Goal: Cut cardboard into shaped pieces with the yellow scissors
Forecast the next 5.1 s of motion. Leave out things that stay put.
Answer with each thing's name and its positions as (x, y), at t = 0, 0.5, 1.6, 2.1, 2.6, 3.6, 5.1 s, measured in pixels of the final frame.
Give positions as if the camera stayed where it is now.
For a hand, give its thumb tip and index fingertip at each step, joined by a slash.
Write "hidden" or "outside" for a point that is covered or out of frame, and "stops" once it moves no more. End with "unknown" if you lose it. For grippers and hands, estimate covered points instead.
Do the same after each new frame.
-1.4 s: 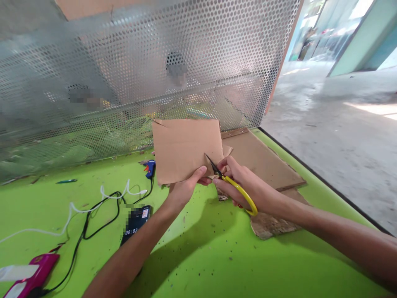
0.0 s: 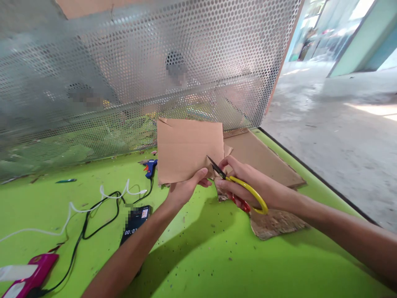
left hand: (207, 168)/(208, 178) (206, 167)/(208, 174) (203, 165)/(205, 178) (200, 164)/(203, 174) (201, 165)/(202, 178) (207, 168)/(207, 177) (204, 167)/(210, 180)

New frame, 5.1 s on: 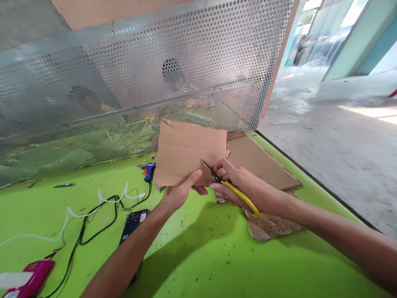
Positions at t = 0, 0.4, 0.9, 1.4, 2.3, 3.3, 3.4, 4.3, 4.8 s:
left hand: (202, 170)/(207, 183) (204, 170)/(209, 180) (204, 172)/(208, 185) (203, 170)/(208, 185) (205, 172)/(211, 184) (206, 175)/(210, 190) (206, 175)/(210, 191) unknown

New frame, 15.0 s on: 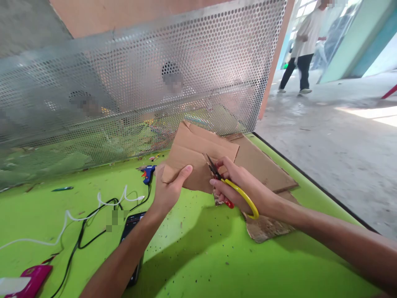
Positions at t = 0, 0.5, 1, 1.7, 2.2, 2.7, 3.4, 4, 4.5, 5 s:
left hand: (192, 166)/(190, 163) (195, 168)/(193, 165) (193, 167)/(191, 164) (198, 170)/(194, 166) (195, 167)/(193, 163) (194, 167)/(192, 165) (197, 169)/(193, 165) (196, 169)/(194, 167) (195, 168)/(193, 167) (195, 169)/(192, 172)

